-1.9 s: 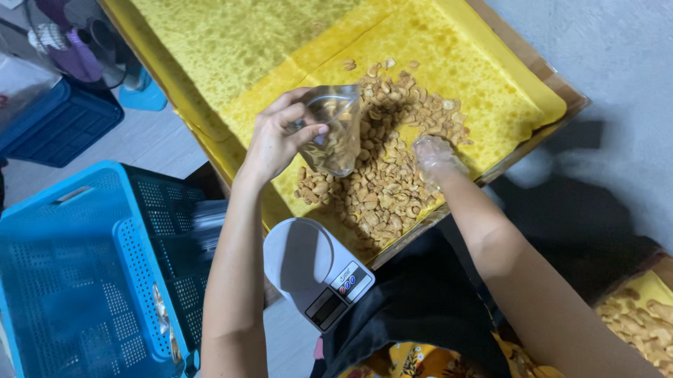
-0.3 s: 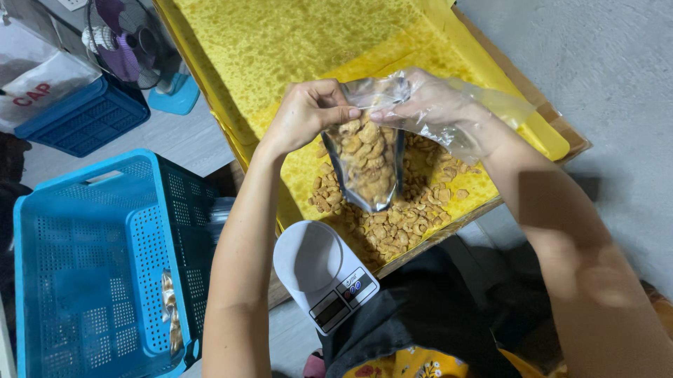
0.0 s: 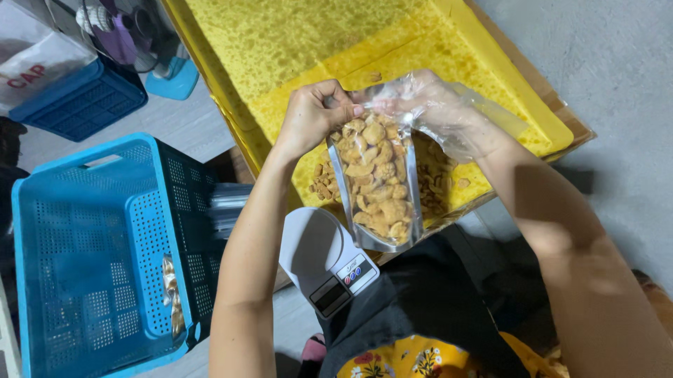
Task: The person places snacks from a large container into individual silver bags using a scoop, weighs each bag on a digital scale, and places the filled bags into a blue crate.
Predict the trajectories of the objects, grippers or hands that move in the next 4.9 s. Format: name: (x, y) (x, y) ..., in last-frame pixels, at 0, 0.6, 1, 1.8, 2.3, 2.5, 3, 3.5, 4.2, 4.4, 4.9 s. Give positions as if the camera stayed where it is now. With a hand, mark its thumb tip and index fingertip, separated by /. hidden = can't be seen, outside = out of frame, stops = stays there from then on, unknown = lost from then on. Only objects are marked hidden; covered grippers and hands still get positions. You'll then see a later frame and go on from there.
silver pouch filled with snacks: (374, 170) (368, 151) (370, 152) (373, 152) (383, 138) (381, 145) (370, 162) (78, 258) (157, 259) (171, 248) (176, 253)
left hand: (361, 109)/(348, 112) (358, 104)/(348, 109) (353, 108)/(355, 96) (364, 108)/(363, 105) (331, 123)/(327, 121) (330, 118)/(316, 124) (349, 149)/(360, 111) (30, 284)/(15, 257) (143, 265)/(136, 250) (157, 261)/(150, 246) (170, 254)/(153, 247)
right hand: (383, 107)/(374, 106) (386, 101)/(380, 101) (390, 99)/(384, 96) (379, 108)/(377, 101) (398, 88)/(393, 81) (399, 89)/(395, 83) (378, 116)/(368, 104) (285, 162)/(271, 144) (213, 219)/(211, 214) (137, 239)/(119, 236) (154, 243)/(151, 245)

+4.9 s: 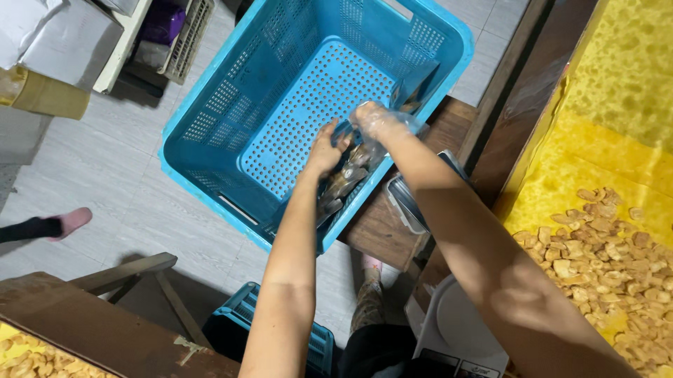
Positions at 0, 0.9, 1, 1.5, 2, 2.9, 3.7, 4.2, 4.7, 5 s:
silver pouch filled with snacks: (352, 147) (319, 163) stops
silver stand-up pouch: (428, 196) (420, 195) (427, 196) (500, 237) outside (639, 294) (670, 325) outside outside outside
left hand: (346, 141)/(336, 118) (393, 200)/(390, 197) (392, 201)/(387, 202) (506, 253)/(498, 254) outside/(648, 346) (617, 327)/(670, 312) (593, 318)/(644, 287) (573, 257)/(557, 229) (570, 244)/(564, 244) (587, 246)/(582, 232)
right hand: (357, 125)/(349, 122) (453, 208)/(441, 193) (465, 216)/(453, 201) (601, 271)/(583, 247) outside (645, 308)/(641, 300) outside/(672, 318) outside outside outside

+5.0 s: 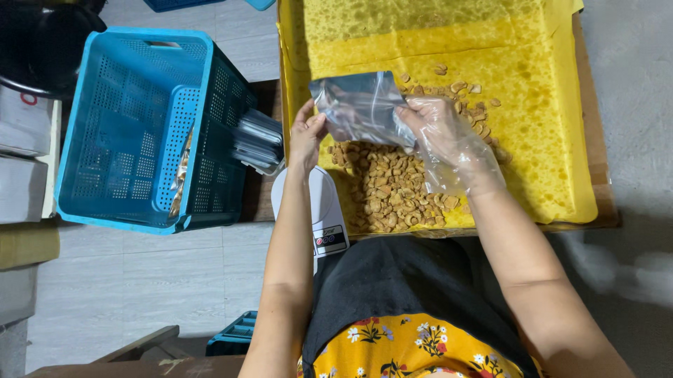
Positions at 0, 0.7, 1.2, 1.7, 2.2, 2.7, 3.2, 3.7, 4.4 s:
silver stand-up pouch: (361, 108) (389, 102) (385, 108) (375, 116) (379, 100) (373, 110) (368, 109) (357, 113) (373, 113)
left hand: (322, 115)/(319, 108) (329, 113)/(335, 118) (333, 119)/(342, 121) (355, 127)/(372, 110) (319, 109)/(300, 88) (322, 122)/(313, 99) (321, 127)/(315, 114) (325, 121)/(322, 113) (334, 122)/(336, 122)
right hand: (394, 114)/(397, 122) (462, 106)/(449, 93) (421, 111)/(414, 107) (391, 113)/(379, 103) (427, 96)/(418, 97) (430, 101)/(427, 90) (445, 119)/(430, 99) (397, 118)/(396, 107) (412, 108)/(391, 108)

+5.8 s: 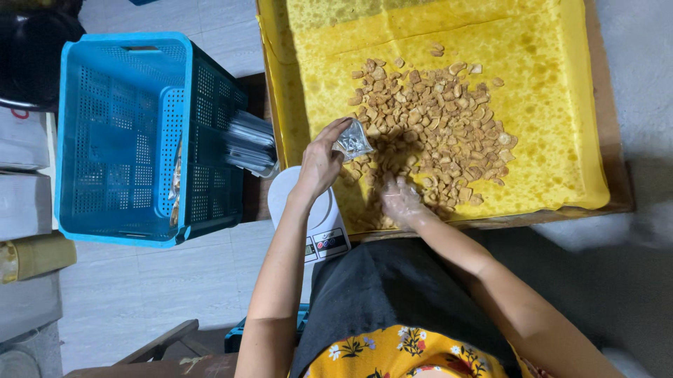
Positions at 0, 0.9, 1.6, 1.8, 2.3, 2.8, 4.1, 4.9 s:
silver stand-up pouch: (351, 140) (382, 133) (363, 138) (356, 140) (351, 140) (362, 140) (357, 144) (365, 134)
left hand: (336, 155)/(349, 120) (384, 152)/(372, 113) (354, 155)/(351, 115) (344, 153)/(347, 122) (339, 156)/(342, 123) (351, 160)/(356, 118) (341, 157)/(346, 122) (351, 146)/(354, 108)
right hand: (394, 207)/(394, 199) (397, 89)/(399, 85) (401, 191)/(428, 161) (382, 210)/(390, 183) (396, 213)/(391, 196) (418, 145)/(413, 133) (369, 208)/(364, 195) (427, 109)/(423, 95)

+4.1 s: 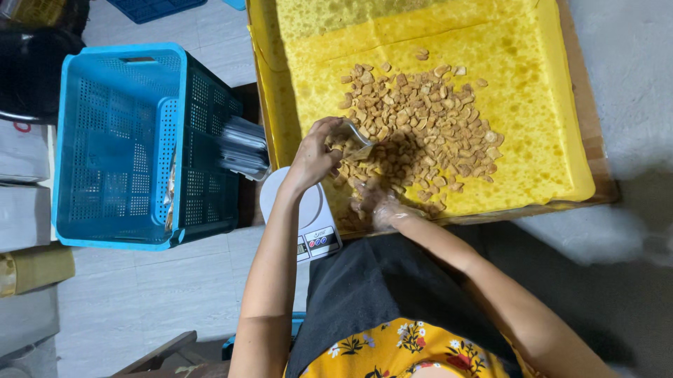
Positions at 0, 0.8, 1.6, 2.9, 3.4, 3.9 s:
silver stand-up pouch: (351, 142) (359, 133) (375, 126) (371, 123) (380, 114) (365, 115)
left hand: (336, 155)/(340, 121) (345, 145)/(348, 108) (355, 124)/(366, 97) (351, 120)/(362, 90) (365, 103)/(375, 76) (347, 111)/(356, 81)
right hand: (366, 208)/(361, 196) (417, 104)/(412, 92) (428, 65)/(430, 55) (382, 100)/(374, 74) (377, 82)/(376, 51) (402, 217)/(408, 185)

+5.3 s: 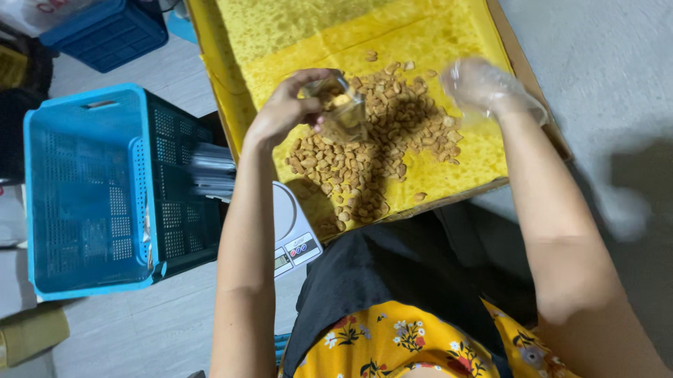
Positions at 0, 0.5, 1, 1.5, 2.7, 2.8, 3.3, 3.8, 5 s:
silver stand-up pouch: (339, 108) (328, 127) (336, 125) (339, 125) (313, 137) (305, 138) (318, 145) (324, 144) (171, 247)
left hand: (320, 108)/(330, 77) (306, 130)/(314, 99) (313, 130)/(321, 97) (320, 132)/(327, 99) (296, 144)/(304, 112) (289, 144)/(295, 114) (299, 153)/(305, 120) (302, 151)/(312, 120) (135, 255)/(126, 238)
right hand: (448, 91)/(447, 81) (433, 168)/(449, 132) (441, 161)/(451, 135) (395, 175)/(398, 157) (408, 158)/(410, 161) (412, 165)/(408, 162) (386, 170)/(381, 149) (347, 106)/(335, 84) (259, 198)/(250, 191)

